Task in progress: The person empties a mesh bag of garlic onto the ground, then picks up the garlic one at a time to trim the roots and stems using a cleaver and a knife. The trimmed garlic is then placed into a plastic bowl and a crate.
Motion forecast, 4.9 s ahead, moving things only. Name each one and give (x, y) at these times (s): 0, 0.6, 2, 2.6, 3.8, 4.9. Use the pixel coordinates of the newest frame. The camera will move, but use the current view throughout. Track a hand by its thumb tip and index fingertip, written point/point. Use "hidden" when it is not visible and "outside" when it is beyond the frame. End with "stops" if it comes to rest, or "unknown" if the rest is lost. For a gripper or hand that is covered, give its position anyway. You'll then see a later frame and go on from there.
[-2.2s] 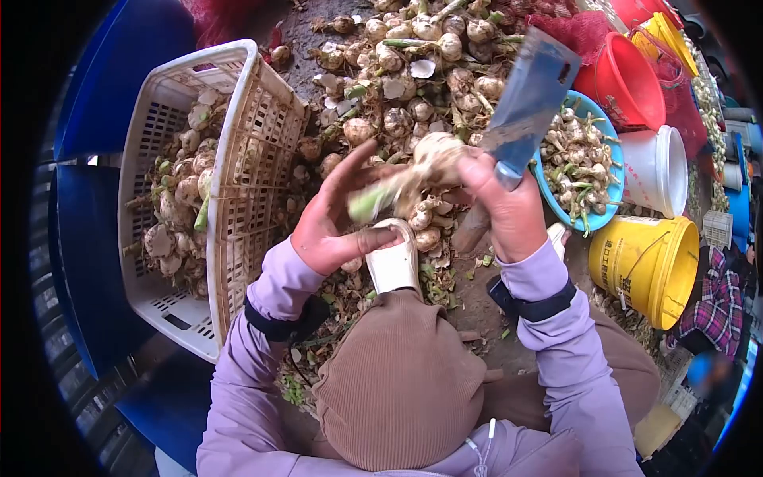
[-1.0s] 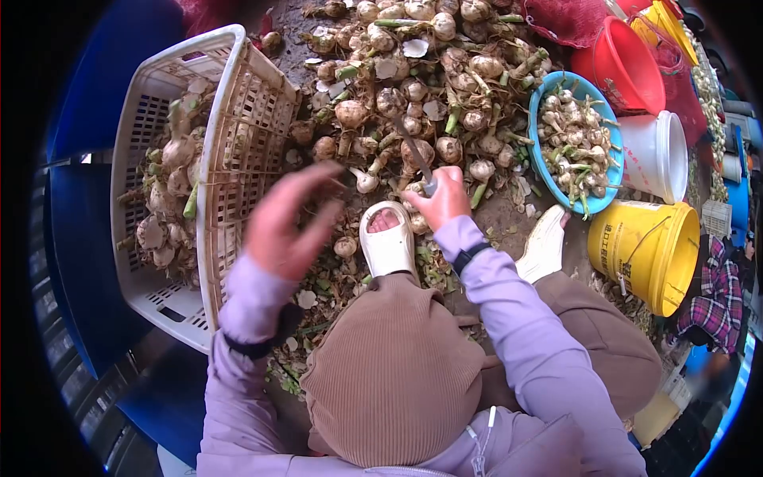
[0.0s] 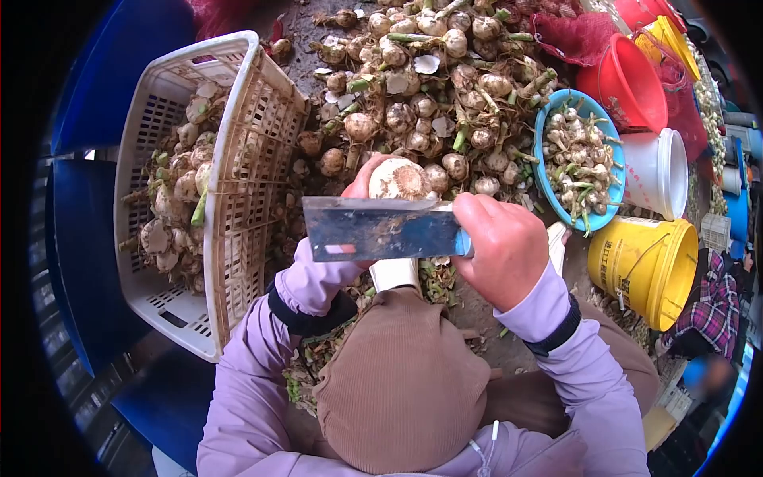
cleaver with blue blade: (384, 228) (477, 155) (418, 184) (395, 230) (459, 128) (453, 162)
garlic bulb with stem: (397, 182) (366, 212) hidden hidden hidden hidden
garlic bulb with stem: hidden (421, 208) (421, 203) (405, 182) (403, 202) (159, 190)
left hand: (421, 219)/(399, 156) (399, 253)/(378, 183) (357, 237)/(359, 199) (417, 216)/(398, 157) (408, 238)/(396, 171) (177, 189)/(149, 159)
right hand: (457, 238)/(466, 218) (498, 195)/(509, 190) (416, 210)/(432, 203) (455, 241)/(469, 225) (419, 221)/(432, 183) (440, 188)/(460, 186)

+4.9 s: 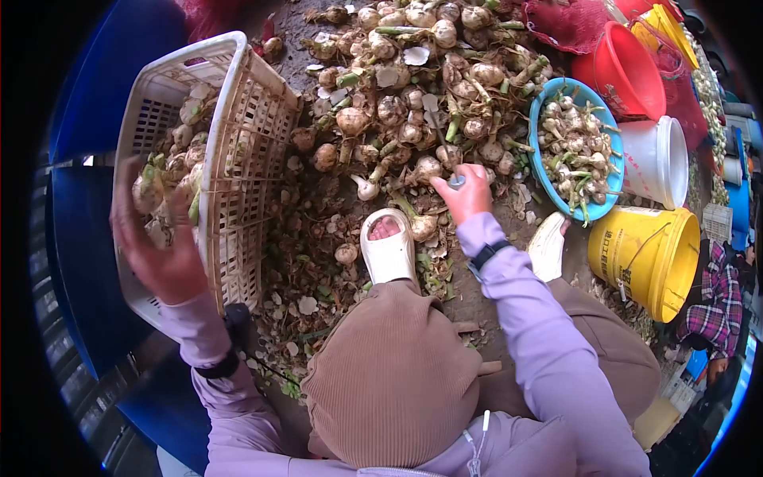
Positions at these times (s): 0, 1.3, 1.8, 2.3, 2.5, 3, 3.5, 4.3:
cleaver with blue blade: (446, 153) (378, 229) (383, 222) (430, 114) (483, 112) (472, 176) (480, 175) (373, 221)
dirty garlic bulb with stem: (428, 171) (396, 183) (377, 189) (410, 173) (407, 171) (334, 197) (161, 192) (161, 192)
garlic bulb with stem: (423, 228) (423, 228) (423, 228) (423, 228) (423, 228) (423, 228) (423, 225) (381, 179)
left hand: (167, 189)/(139, 162) (417, 220)/(390, 153) (401, 240)/(370, 166) (410, 241)/(355, 126) (363, 178)/(360, 139) (337, 201)/(338, 173) (421, 239)/(427, 202) (395, 207)/(380, 156)
right hand: (433, 179)/(453, 177) (445, 231)/(453, 214) (437, 207)/(447, 199) (409, 192)/(424, 166) (439, 162)/(431, 163) (460, 198)/(478, 202) (452, 212)/(466, 216) (438, 234)/(445, 217)

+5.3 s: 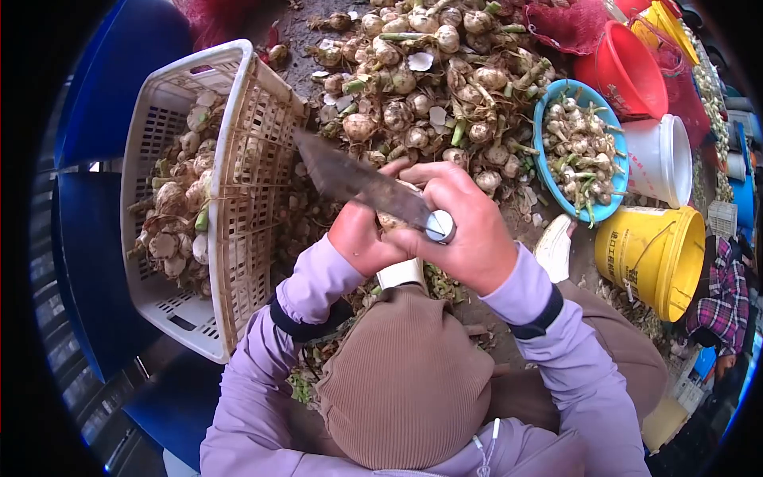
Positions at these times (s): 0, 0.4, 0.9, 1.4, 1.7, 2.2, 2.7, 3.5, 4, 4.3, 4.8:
cleaver with blue blade: (364, 182) (442, 153) (486, 154) (478, 155) (448, 134) (382, 223) (475, 164) (380, 174) (487, 91) (528, 78) (625, 174)
garlic bulb with stem: (397, 209) (359, 182) (163, 225) (138, 222) (138, 222) (138, 222) (138, 222) (138, 222) hidden hidden hidden
small garlic bulb: (354, 258) (354, 258) (354, 258) (349, 255) (395, 204) (397, 183) (378, 209) (364, 196) hidden hidden hidden
garlic bulb with long stem: hidden hidden hidden hidden hidden hidden hidden hidden hidden (470, 90) (524, 122)
left hand: (426, 247)/(412, 166) (365, 178)/(377, 158) (200, 200)/(161, 172) (352, 255)/(352, 228) (415, 217)/(385, 147) (420, 214)/(405, 165) (405, 234)/(388, 188) (401, 197)/(403, 179) (204, 158)/(174, 114) (415, 180)/(416, 156) (442, 182)/(438, 142)
right hand: (398, 236)/(422, 205) (449, 209)/(470, 198) (490, 197)/(504, 199) (477, 201)/(496, 207) (410, 200)/(416, 198) (448, 237)/(454, 215) (495, 203)/(510, 196) (442, 205)/(458, 194) (481, 109)/(501, 104) (505, 117)/(512, 122) (561, 175)/(564, 175)

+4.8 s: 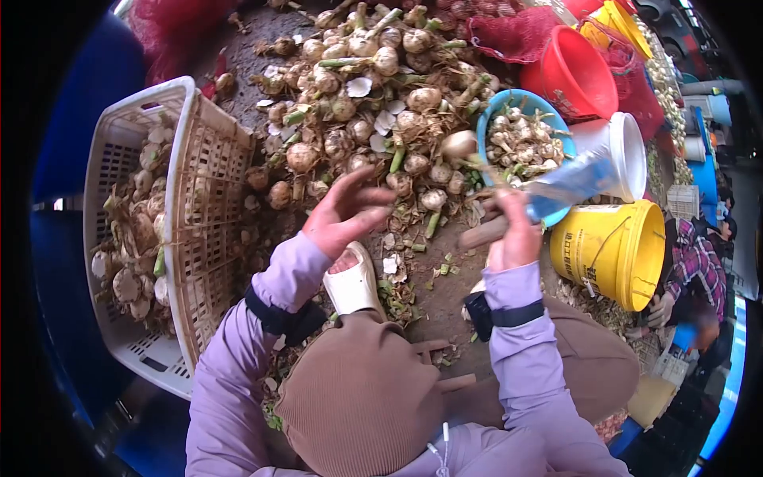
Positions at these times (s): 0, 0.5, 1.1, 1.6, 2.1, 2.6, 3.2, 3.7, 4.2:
cleaver with blue blade: (570, 185) (455, 88) (332, 241) (336, 248) (373, 176) (405, 150) (421, 114) (448, 155) (304, 232)
large dirty garlic bulb: (424, 100) (426, 101) (344, 195) (343, 208) (329, 228) (317, 212) (196, 231) (145, 179) hidden
garlic bulb with long stem: (459, 145) (435, 136) (408, 127) (408, 127) (408, 127) (408, 127) (408, 127) (337, 156) (313, 194)
left hand: (379, 214)/(375, 172) (353, 202)/(357, 188) (369, 235)/(356, 181) (357, 232)/(337, 181) (353, 262)/(337, 193) (335, 215)/(340, 190) (222, 217)/(203, 177) (341, 191)/(351, 175) (333, 223)/(330, 183)
right hand: (502, 192)/(506, 191) (429, 125)/(439, 120) (397, 245)/(404, 226) (398, 235)/(408, 223) (397, 221)/(426, 203) (385, 212)/(400, 213) (407, 157)/(436, 154) (395, 205)/(395, 201) (379, 236)/(380, 217)

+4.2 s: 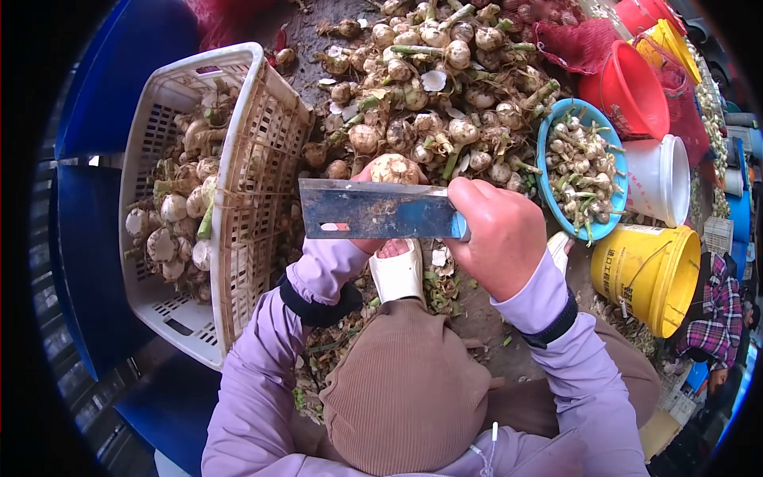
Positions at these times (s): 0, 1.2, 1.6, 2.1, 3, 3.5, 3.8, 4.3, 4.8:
cleaver with blue blade: (377, 210) (382, 170) (458, 98) (497, 171) (518, 172) (476, 132) (432, 172) (547, 65) (499, 156)
garlic bulb with long stem: (395, 172) (375, 192) hidden hidden hidden hidden hidden hidden hidden
garlic bulb with green stem: (461, 131) (461, 131) (461, 128) (435, 176) (409, 198) (385, 193) (365, 201) (191, 154) hidden
left hand: (404, 205)/(404, 165) (402, 195)/(401, 180) (239, 148)/(220, 88) (452, 208)/(429, 155) (433, 242)/(421, 174) (395, 178)/(408, 158) (396, 199)/(403, 176) (337, 204)/(332, 145) (435, 204)/(425, 151)
right hand: (452, 224)/(460, 204) (434, 209)/(452, 200) (455, 129)/(473, 121) (479, 203)/(497, 200) (497, 208)/(517, 206) (465, 197)/(479, 197) (471, 206)/(483, 200) (543, 87)/(553, 78) (483, 217)/(500, 216)

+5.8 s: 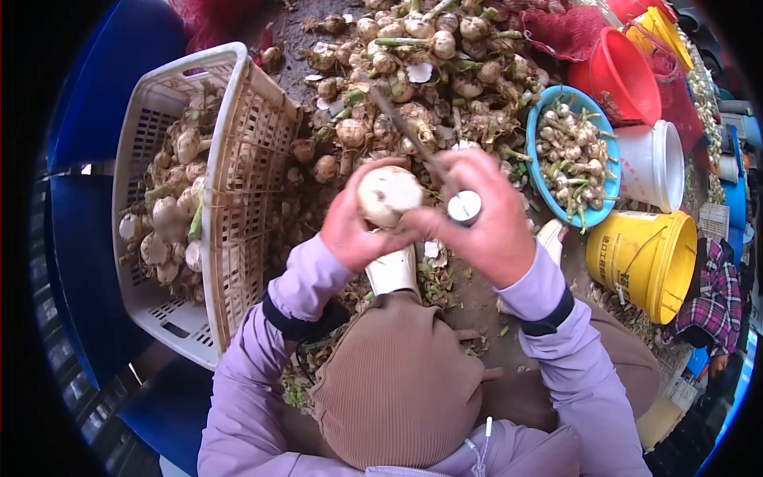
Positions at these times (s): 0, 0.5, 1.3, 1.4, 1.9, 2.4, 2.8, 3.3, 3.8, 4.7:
cleaver with blue blade: (411, 141) (471, 135) (471, 92) (497, 113) (365, 214) (426, 190) (457, 106) (366, 177) (460, 118) (380, 218)
large garlic bulb with stem: (389, 196) (374, 180) hidden hidden hidden hidden hidden hidden hidden hidden
garlic bulb with stem: hidden hidden (408, 119) (414, 121) (388, 171) (377, 197) (414, 176) (360, 197) hidden hidden
dirty garlic bulb: hidden hidden hidden hidden (466, 150) (466, 150) (466, 150) (466, 150) (464, 152) (393, 182)
left hand: (419, 236)/(396, 163) (388, 176)/(397, 159) (346, 229)/(331, 156) (371, 187)/(375, 167) (407, 215)/(385, 148) (410, 222)/(391, 168) (399, 236)/(380, 147) (387, 192)/(389, 171) (198, 166)/(178, 124) (412, 220)/(391, 163)
right hand: (416, 217)/(443, 191) (451, 179)/(446, 185) (434, 129)/(440, 130) (443, 150)/(446, 146) (436, 229)/(447, 208) (466, 204)/(471, 190) (412, 186)/(434, 169) (424, 209)/(445, 208) (456, 154)/(473, 147) (445, 233)/(454, 216)

